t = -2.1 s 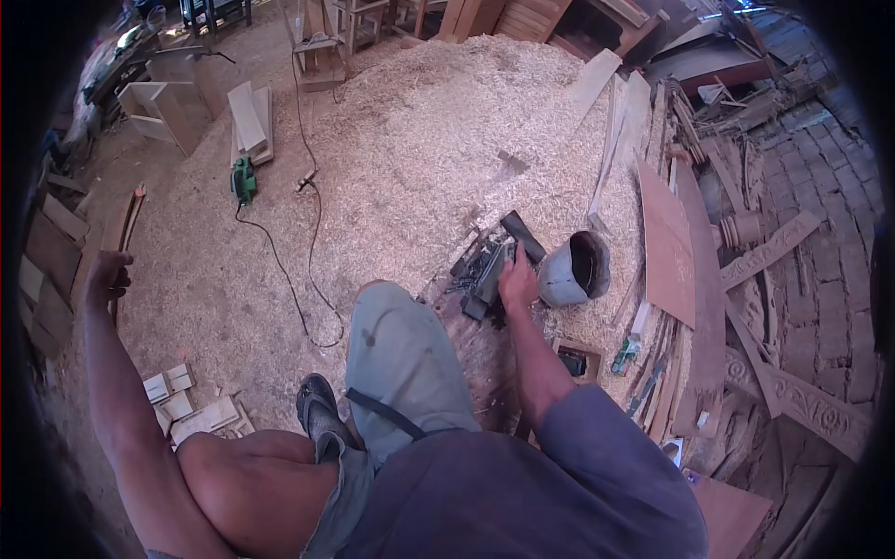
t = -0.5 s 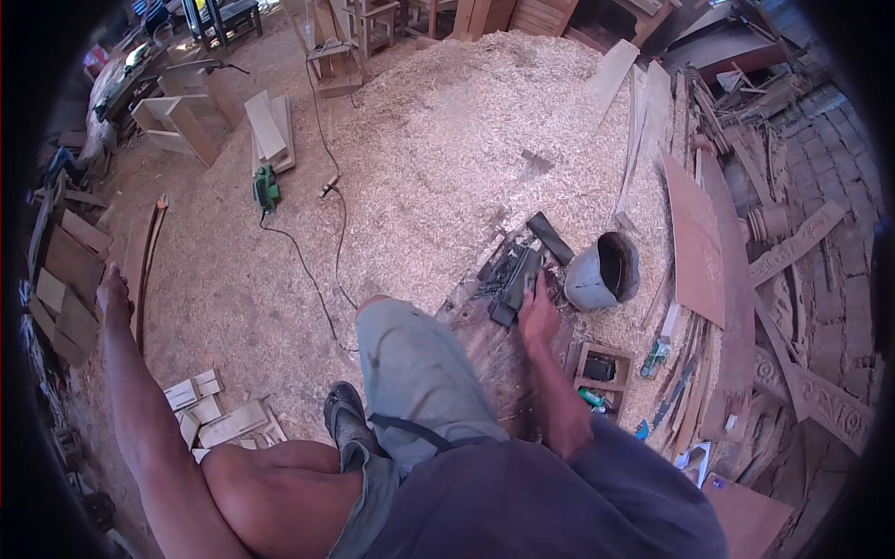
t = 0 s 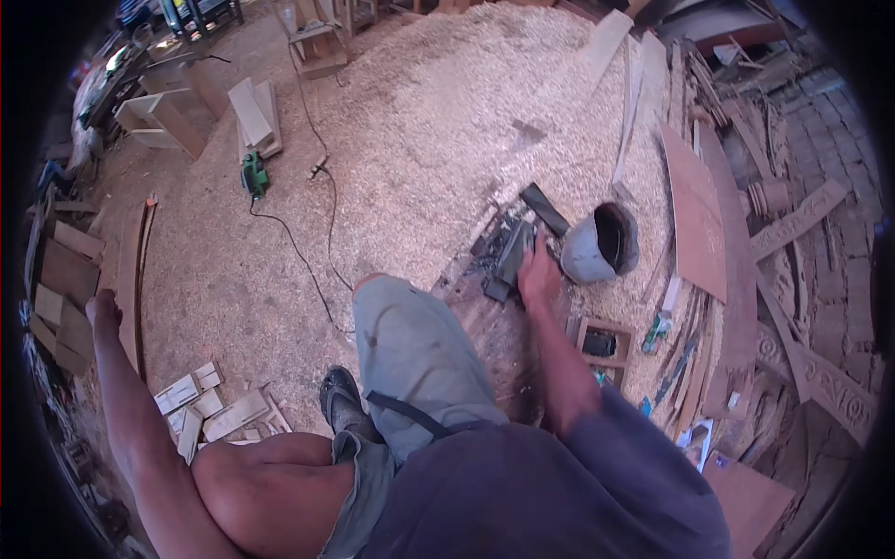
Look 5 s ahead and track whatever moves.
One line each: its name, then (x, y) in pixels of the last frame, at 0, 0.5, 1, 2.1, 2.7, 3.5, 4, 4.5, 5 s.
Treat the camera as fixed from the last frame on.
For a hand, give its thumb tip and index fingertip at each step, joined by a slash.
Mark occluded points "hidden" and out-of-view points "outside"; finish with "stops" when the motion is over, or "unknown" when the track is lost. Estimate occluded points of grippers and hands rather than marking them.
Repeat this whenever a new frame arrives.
small metal planer blade: (530, 240) (531, 246) (527, 260) (524, 257) (532, 236) (521, 263) (529, 248) (525, 237) (523, 260)
left hand: (108, 289)/(107, 295) (109, 269)/(110, 280) (107, 275)/(110, 291) (119, 258)/(118, 282) (124, 259)/(125, 281) (121, 260)/(122, 280) (121, 266)/(121, 286) (124, 271)/(125, 282) (135, 257)/(138, 269)
right hand: (528, 249)/(542, 228) (528, 253)/(542, 233) (525, 265)/(539, 245) (524, 261)/(537, 242) (532, 246)/(545, 221) (520, 269)/(534, 245) (527, 253)/(539, 234) (524, 249)/(537, 229) (521, 259)/(534, 237)

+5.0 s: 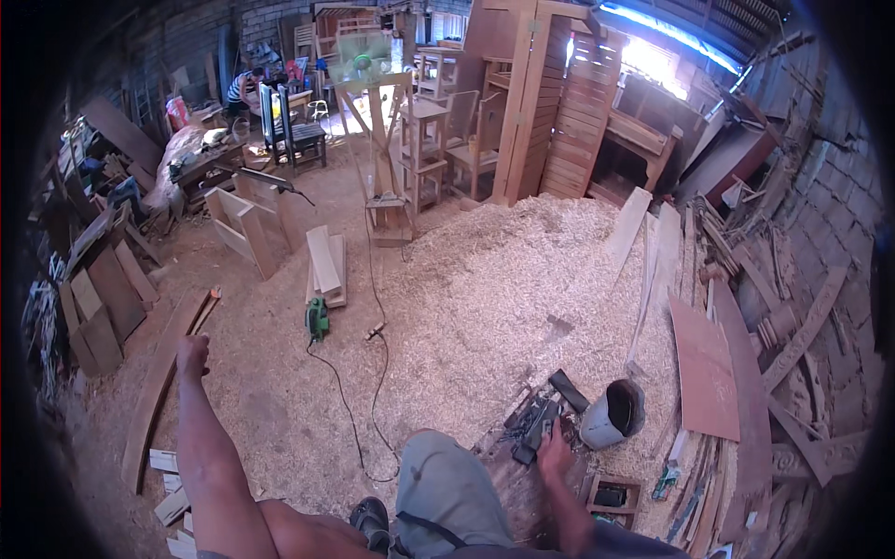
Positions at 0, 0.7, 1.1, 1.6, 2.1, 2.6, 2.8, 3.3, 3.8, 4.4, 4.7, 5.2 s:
small metal planer blade: (548, 429) (550, 425) (557, 414) (562, 408) (549, 429) (557, 405) (549, 431) (554, 407) (553, 426) (556, 406) (557, 410) (555, 414)
left hand: (205, 336)/(204, 347) (210, 329)/(215, 347) (213, 331)/(219, 352) (223, 344)/(226, 358) (211, 343)/(211, 361) (204, 345)/(205, 363) (213, 346)/(213, 364) (191, 346)/(185, 350) (206, 341)/(199, 349) (201, 333)/(196, 353) (205, 337)/(202, 357) (209, 349)/(211, 366)
right hand: (546, 428)/(559, 410) (557, 419)/(568, 400) (557, 415)/(568, 396) (560, 412)/(572, 394) (549, 429)/(561, 412) (553, 415)/(567, 399) (550, 432)/(561, 418) (553, 414)/(564, 396) (551, 427)/(564, 410) (553, 409)/(568, 393) (554, 418)/(566, 400) (554, 417)/(567, 401)

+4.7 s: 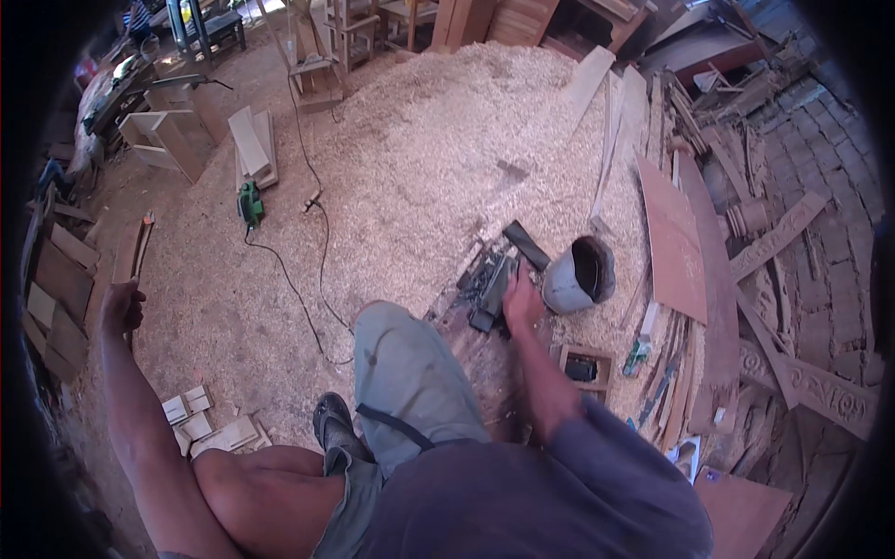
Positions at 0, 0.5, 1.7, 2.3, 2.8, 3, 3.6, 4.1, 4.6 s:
small metal planer blade: (513, 273) (510, 277) (504, 292) (508, 265) (505, 298) (511, 266) (506, 287) (510, 275) (505, 297)
right hand: (510, 281)/(522, 262) (510, 281)/(523, 263) (502, 300)/(514, 278) (507, 276)/(518, 258) (505, 295)/(516, 277) (510, 270)/(523, 252) (505, 288)/(516, 271) (510, 278)/(523, 261) (504, 301)/(515, 286)

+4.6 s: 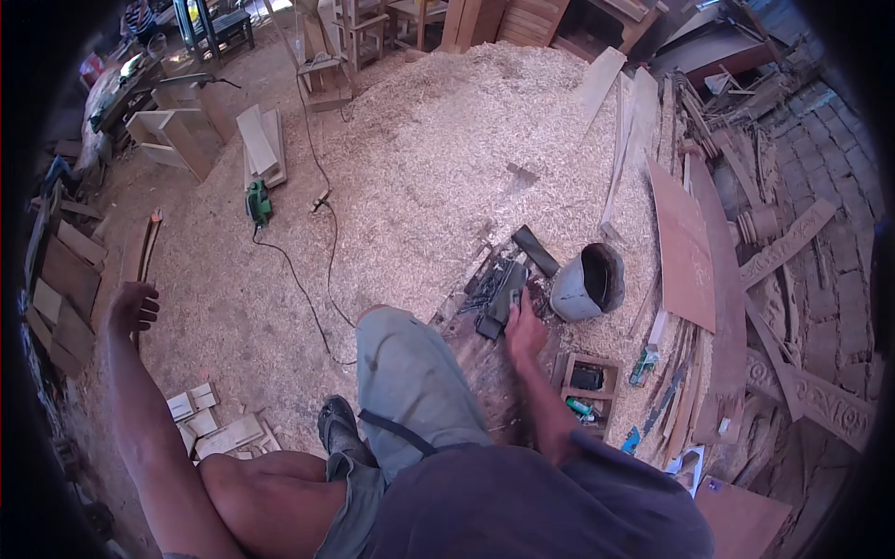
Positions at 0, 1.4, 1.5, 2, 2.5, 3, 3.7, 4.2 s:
small metal planer blade: (515, 300) (520, 277) (518, 266) (424, 247) (408, 252) (404, 247) (405, 249) (388, 243)
left hand: (149, 282)/(152, 297) (285, 193)/(266, 209) (311, 216)/(291, 222) (368, 262)/(385, 210) (371, 256)/(373, 244) (372, 254)/(378, 245) (373, 243)/(388, 231) (354, 200)/(355, 189)
right hand: (514, 305)/(525, 289) (516, 295)/(528, 268) (518, 282)/(534, 252) (446, 240)/(420, 227) (449, 239)/(405, 242) (434, 249)/(416, 244) (435, 252)/(414, 254) (431, 251)/(409, 252)

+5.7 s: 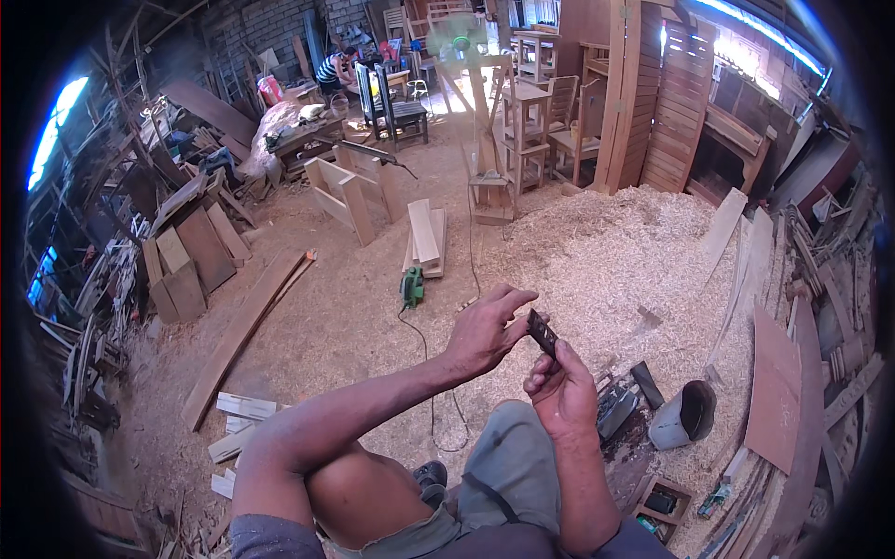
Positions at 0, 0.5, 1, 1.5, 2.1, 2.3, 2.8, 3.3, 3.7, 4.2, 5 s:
small metal planer blade: (543, 334) (534, 330) (530, 330) (529, 331) (530, 336) (532, 337) (532, 340) (633, 373) (697, 405) (682, 407) (652, 411)
left hand: (534, 320)/(529, 296) (538, 323)/(531, 294) (525, 332)/(529, 296) (532, 329)/(528, 297) (520, 330)/(522, 299) (521, 322)/(522, 298) (520, 321)/(518, 304) (452, 277)/(448, 269) (369, 249)/(359, 246) (394, 329)/(387, 325) (391, 355)/(388, 348)
right hand: (566, 343)/(552, 342) (559, 337)/(542, 333) (552, 336)/(537, 330) (550, 334)/(535, 328) (550, 339)/(533, 334) (552, 340)/(535, 336) (555, 343)/(539, 342) (654, 364)/(642, 361) (691, 411)/(699, 403) (673, 426)/(675, 426) (655, 406)/(655, 399)

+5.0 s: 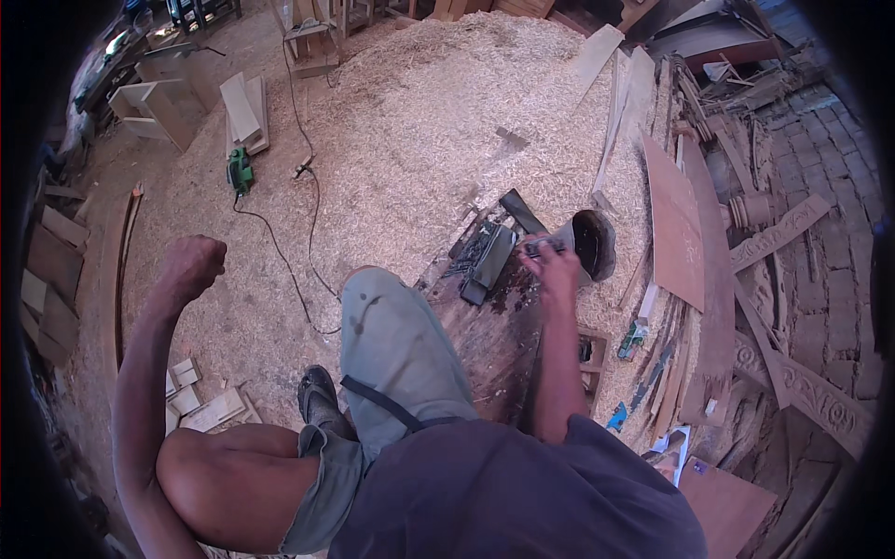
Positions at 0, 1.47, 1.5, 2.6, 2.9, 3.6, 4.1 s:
left hand: (217, 270)/(211, 264) (218, 275)/(210, 273) (217, 277)/(210, 275) (221, 275)/(210, 277) (211, 283)/(205, 285) (222, 256)/(205, 267) (215, 260)/(209, 254)
right hand: (542, 242)/(540, 234) (529, 241)/(527, 237) (530, 241)/(528, 237) (535, 251)/(537, 242) (527, 249)/(522, 237) (521, 257)/(538, 228) (526, 247)/(549, 237)

